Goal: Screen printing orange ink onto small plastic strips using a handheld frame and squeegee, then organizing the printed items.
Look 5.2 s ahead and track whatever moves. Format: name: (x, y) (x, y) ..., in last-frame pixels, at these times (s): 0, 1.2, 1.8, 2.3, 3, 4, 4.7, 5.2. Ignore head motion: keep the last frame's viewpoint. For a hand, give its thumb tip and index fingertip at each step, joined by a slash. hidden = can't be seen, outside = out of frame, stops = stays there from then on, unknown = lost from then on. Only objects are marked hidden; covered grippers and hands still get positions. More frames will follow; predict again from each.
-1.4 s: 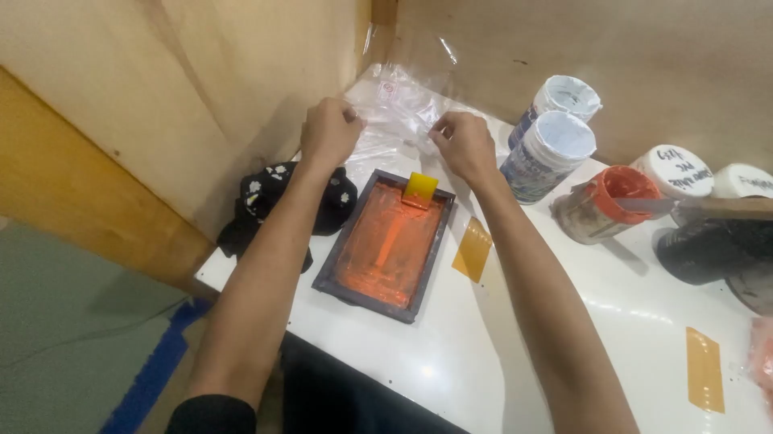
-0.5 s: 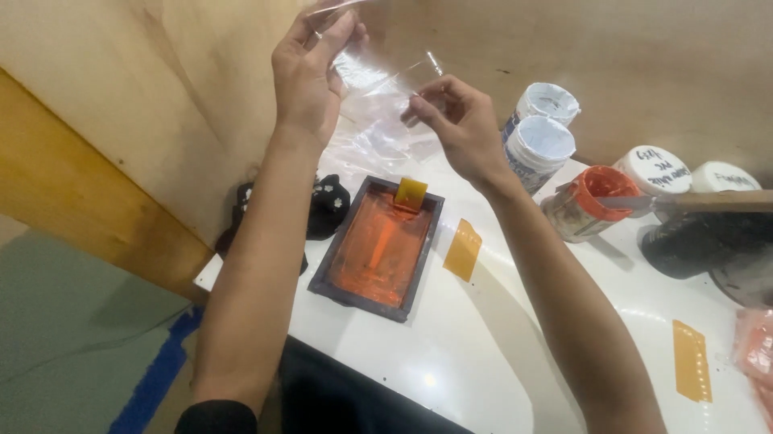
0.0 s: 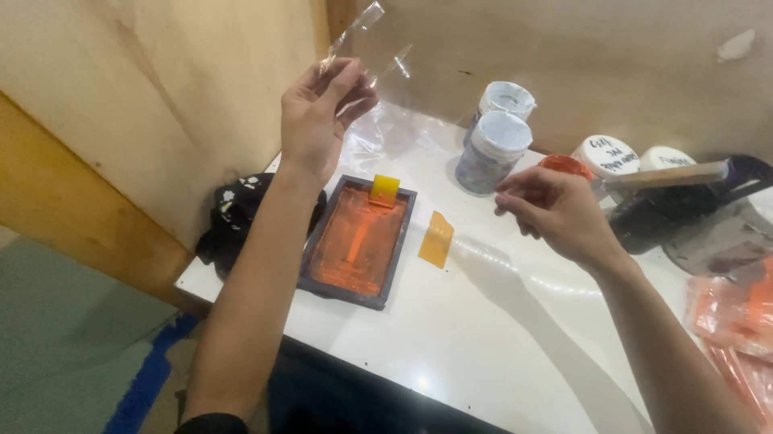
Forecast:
clear plastic strip: (425, 127) (544, 279) (553, 287) (557, 287) (550, 284) (534, 289) (538, 289) (544, 278)
screen printing frame with orange ink: (359, 241) (359, 241) (359, 241) (359, 241) (359, 241) (361, 238) (383, 229) (457, 271)
yellow squeegee: (384, 189) (384, 189) (384, 189) (384, 189) (384, 189) (384, 189) (403, 168) (476, 213)
left hand: (355, 70)/(355, 66) (474, 311)/(472, 265) (473, 315)/(469, 270) (474, 312)/(469, 269) (475, 311)/(472, 269) (324, 249)/(325, 235) (343, 243)/(344, 228) (412, 280)/(411, 269)
right hand: (498, 198)/(498, 195) (579, 312)/(576, 303) (609, 325)/(602, 306) (612, 317)/(600, 306) (608, 306)/(600, 293) (593, 300)/(587, 276) (611, 316)/(607, 307) (564, 306)/(554, 268)

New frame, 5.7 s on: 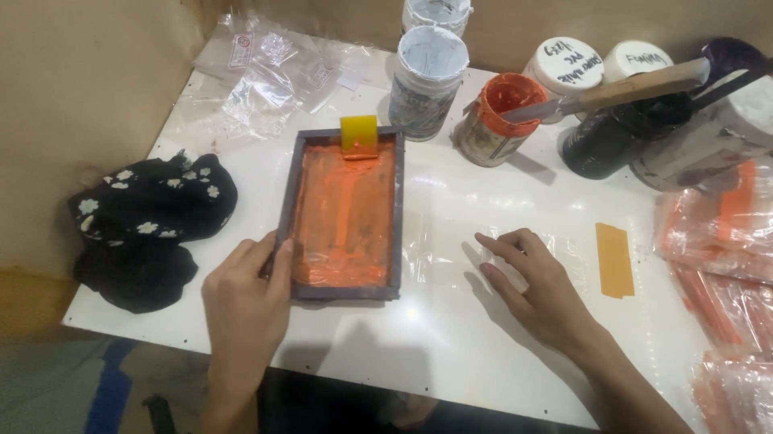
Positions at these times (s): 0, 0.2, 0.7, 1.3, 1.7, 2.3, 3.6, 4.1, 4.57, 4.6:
screen printing frame with orange ink: (344, 215) (357, 229) (402, 246) (396, 244) (389, 243) stops
yellow squeegee: (359, 136) (372, 151) (422, 176) (414, 176) (414, 176) (406, 197) (377, 284) (381, 248) (389, 213) (390, 219)
left hand: (289, 246)/(288, 239) (299, 259)/(297, 248) (347, 269)/(345, 260) (348, 270)/(336, 256) (408, 320)/(336, 226) (405, 317)/(341, 228) (401, 314)/(340, 231) (406, 320)/(340, 231) stops
right hand: (487, 270)/(477, 236) (480, 277)/(468, 242) (465, 284)/(454, 262) (455, 284)/(446, 256) (437, 212)/(429, 174) (407, 201)/(408, 190) (384, 296)/(370, 275) (398, 257)/(381, 249) (398, 226)/(393, 214) (398, 230)/(392, 217)

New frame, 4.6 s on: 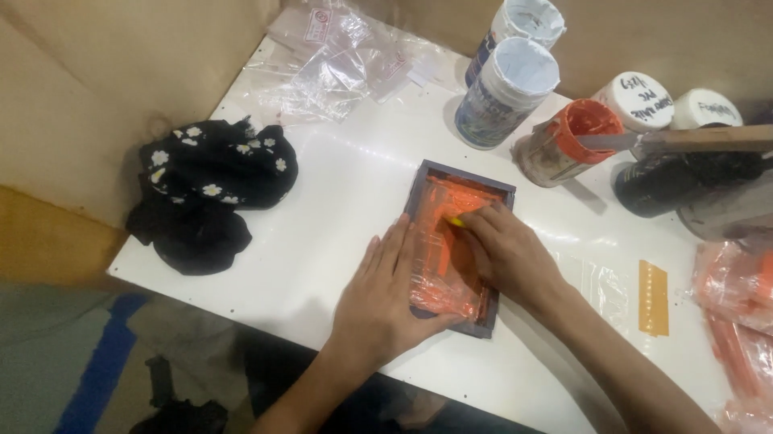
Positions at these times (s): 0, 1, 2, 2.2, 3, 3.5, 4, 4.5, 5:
screen printing frame with orange ink: (453, 248) (453, 248) (453, 248) (453, 248) (453, 248) (453, 247) (399, 188) (506, 259) (505, 262)
yellow squeegee: (454, 222) (456, 265) (418, 285) (457, 256) (480, 178) (480, 178) (419, 107) (536, 186) (528, 195)
left hand: (463, 324)/(413, 229) (461, 329)/(413, 228) (456, 323)/(400, 217) (464, 331)/(398, 217) (458, 312)/(408, 215) (407, 254)/(397, 241) (347, 215)/(335, 207) (465, 268)/(452, 256) (465, 275)/(455, 279)
right hand: (462, 234)/(458, 221) (467, 274)/(457, 263) (426, 299)/(410, 279) (465, 263)/(454, 256) (539, 190)/(531, 162) (541, 220)/(526, 197) (576, 211)/(542, 185) (562, 257)/(558, 250) (548, 267)/(561, 246)

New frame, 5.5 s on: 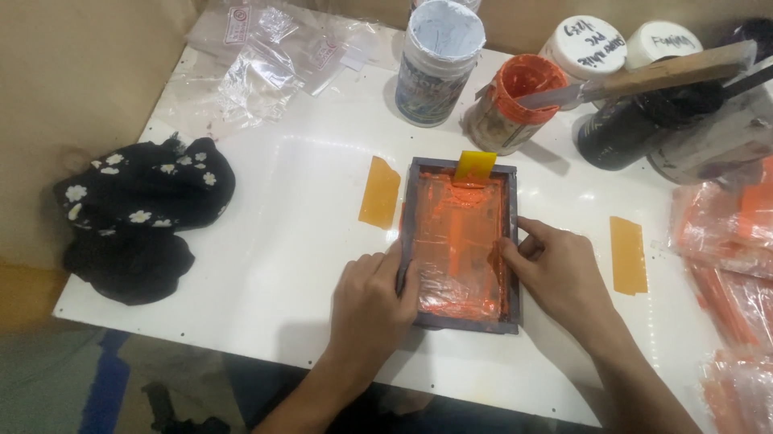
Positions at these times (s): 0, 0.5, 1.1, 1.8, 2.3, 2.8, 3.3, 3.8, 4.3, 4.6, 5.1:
yellow squeegee: (475, 169) (473, 171) (478, 200) (454, 271) (445, 276) (458, 249) (445, 215) (448, 214) (476, 228) (462, 174) (462, 177)
left hand: (408, 267)/(400, 273) (453, 292)/(410, 226) (481, 332)/(419, 233) (478, 331)/(420, 235) (479, 332)/(420, 233) (479, 333)/(418, 232) (481, 334)/(418, 229) (480, 335)/(419, 227) (482, 335)/(420, 232) (485, 332)/(419, 233) (386, 263)/(379, 230)
right hand: (503, 243)/(513, 220) (505, 216)/(532, 175) (481, 207)/(482, 191) (480, 287)/(463, 263) (462, 315)/(451, 273) (470, 268)/(465, 243) (457, 226)/(452, 212) (467, 226)/(456, 211) (488, 241)/(476, 223) (476, 177)/(463, 157) (502, 272)/(531, 277)

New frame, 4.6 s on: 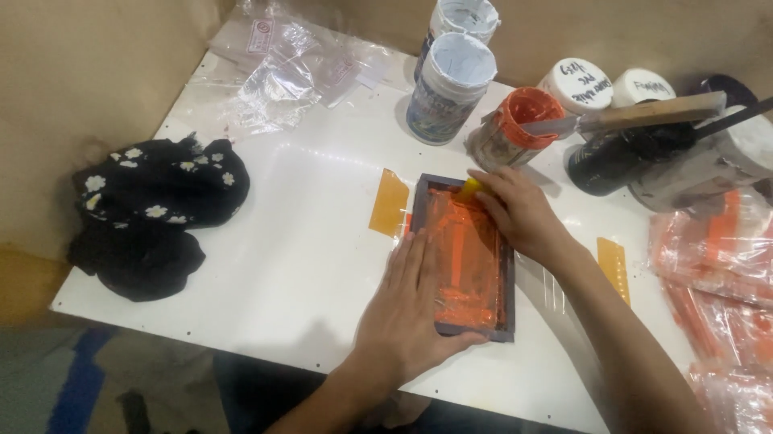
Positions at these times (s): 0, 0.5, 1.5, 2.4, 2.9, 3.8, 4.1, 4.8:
clear plastic strip: (543, 280) (543, 280) (543, 280) (443, 256) (425, 242) stops
screen printing frame with orange ink: (461, 257) (459, 259) (459, 261) (556, 266) (505, 271) (498, 269) stops
yellow squeegee: (471, 189) (474, 191) (474, 191) (570, 196) (521, 204) (512, 201) (512, 201) (512, 231)
left hand: (489, 338)/(430, 241) (402, 267)/(395, 236) (363, 281)/(392, 249) (379, 267)/(371, 248) (359, 268)/(365, 242) (352, 268)/(367, 237) (488, 338)/(462, 268) (507, 339)/(466, 262)
right hand: (481, 193)/(470, 174) (504, 282)/(530, 288) (507, 289)/(524, 317) (597, 309)/(593, 338) (552, 305)/(566, 337) (538, 302)/(559, 333) (556, 236)/(562, 205) (520, 243)/(520, 228)

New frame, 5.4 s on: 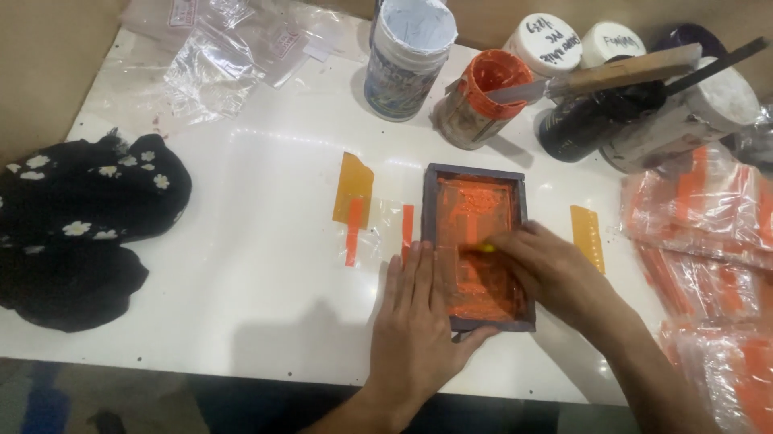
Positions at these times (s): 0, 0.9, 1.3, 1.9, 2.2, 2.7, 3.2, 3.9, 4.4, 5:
clear plastic strip: (391, 231) (391, 231) (391, 231) (391, 231) (391, 231) (391, 231) (391, 231) (391, 231) (441, 244) (397, 239)
screen printing frame with orange ink: (477, 247) (477, 247) (477, 247) (477, 247) (477, 247) (477, 247) (477, 247) (477, 250) (526, 244) (574, 259)
yellow squeegee: (481, 248) (479, 233) (475, 217) (483, 236) (473, 291) (490, 190) (492, 185) (492, 185) (528, 170) (595, 191)
left hand: (502, 329)/(440, 249) (501, 334)/(439, 251) (502, 335)/(443, 250) (504, 334)/(441, 253) (502, 337)/(443, 251) (503, 335)/(442, 254) (461, 311)/(429, 243) (325, 264)/(338, 228) (323, 265)/(339, 220) (283, 246)/(285, 207)
right hand: (500, 264)/(481, 245) (495, 257)/(486, 230) (493, 236)/(481, 213) (497, 255)/(487, 231) (495, 311)/(478, 281) (505, 193)/(491, 168) (536, 226)/(542, 217) (518, 268)/(526, 256) (560, 260)/(555, 254) (619, 282)/(627, 272)

